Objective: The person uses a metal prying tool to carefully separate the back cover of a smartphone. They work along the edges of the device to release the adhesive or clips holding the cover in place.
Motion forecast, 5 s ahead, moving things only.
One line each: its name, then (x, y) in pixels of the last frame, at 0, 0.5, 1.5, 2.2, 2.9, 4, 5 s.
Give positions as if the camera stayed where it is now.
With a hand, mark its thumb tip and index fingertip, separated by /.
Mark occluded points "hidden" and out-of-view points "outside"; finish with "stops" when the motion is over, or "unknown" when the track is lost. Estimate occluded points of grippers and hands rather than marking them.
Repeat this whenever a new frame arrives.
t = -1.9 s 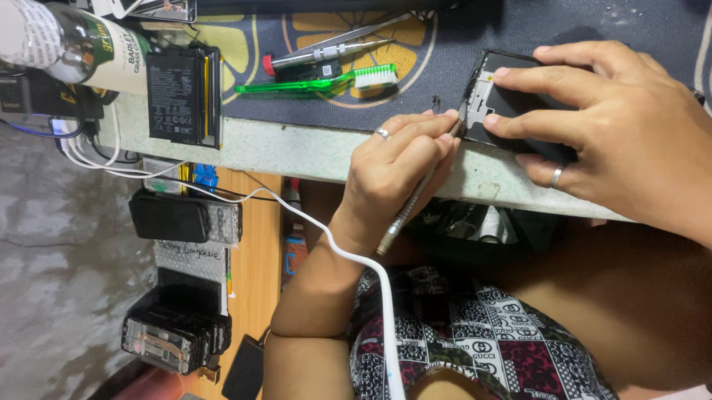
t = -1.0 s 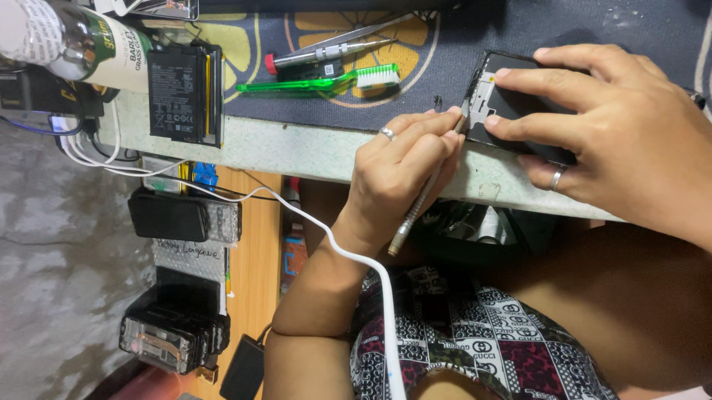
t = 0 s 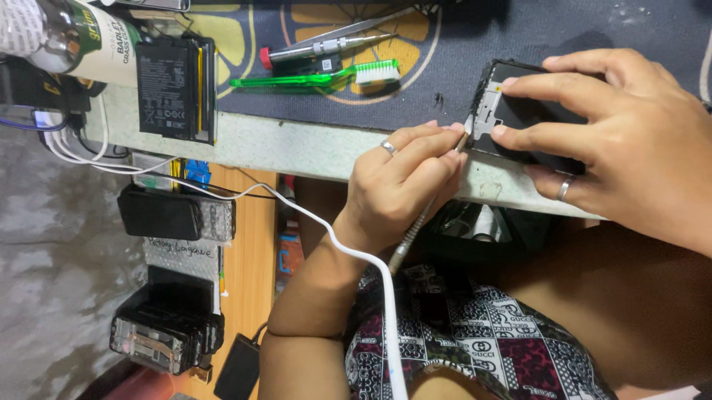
metal prying tool: (428, 207) (432, 203) (432, 197) (416, 191) (411, 181) (405, 145) (442, 199)
left hand: (462, 155)/(452, 153) (466, 149)/(456, 152) (465, 142)/(453, 148) (455, 153)/(443, 154) (461, 139)/(446, 139) (456, 123)/(443, 122) (465, 149)/(464, 139)

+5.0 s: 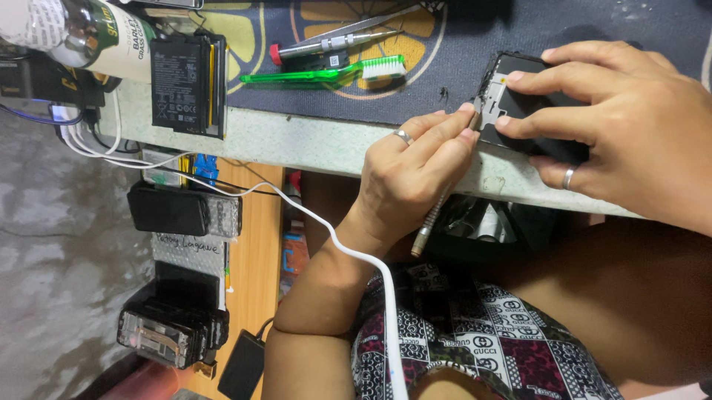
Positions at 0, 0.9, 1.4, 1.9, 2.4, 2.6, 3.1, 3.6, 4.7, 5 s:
metal prying tool: (445, 191) (407, 123) (433, 186) (444, 186) (412, 116) (417, 163) (433, 178) (431, 179) (442, 182) (427, 158)
left hand: (469, 141)/(468, 131) (460, 102)/(446, 102) (469, 134)/(460, 137) (473, 131)/(464, 137) (472, 98)/(458, 95) (468, 126)/(455, 124) (473, 130)/(466, 129) (472, 130)/(463, 133) (475, 137)/(476, 122) (474, 116)/(459, 118)

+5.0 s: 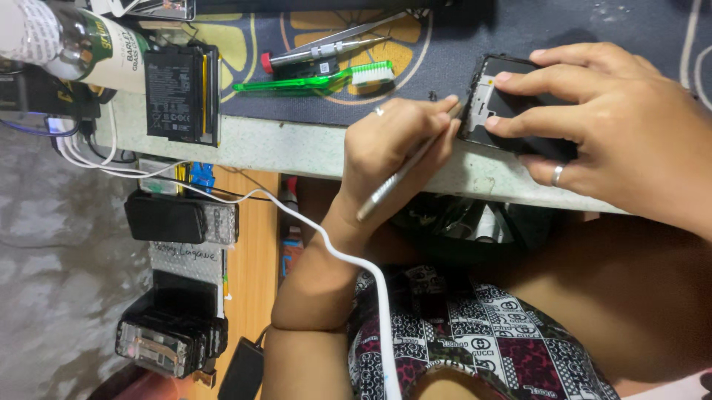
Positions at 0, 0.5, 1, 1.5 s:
metal prying tool: (411, 163) (431, 185) (448, 189) (427, 159)
left hand: (454, 121)/(439, 124) (458, 139)/(457, 128) (464, 146)/(462, 136) (466, 109)/(448, 118)

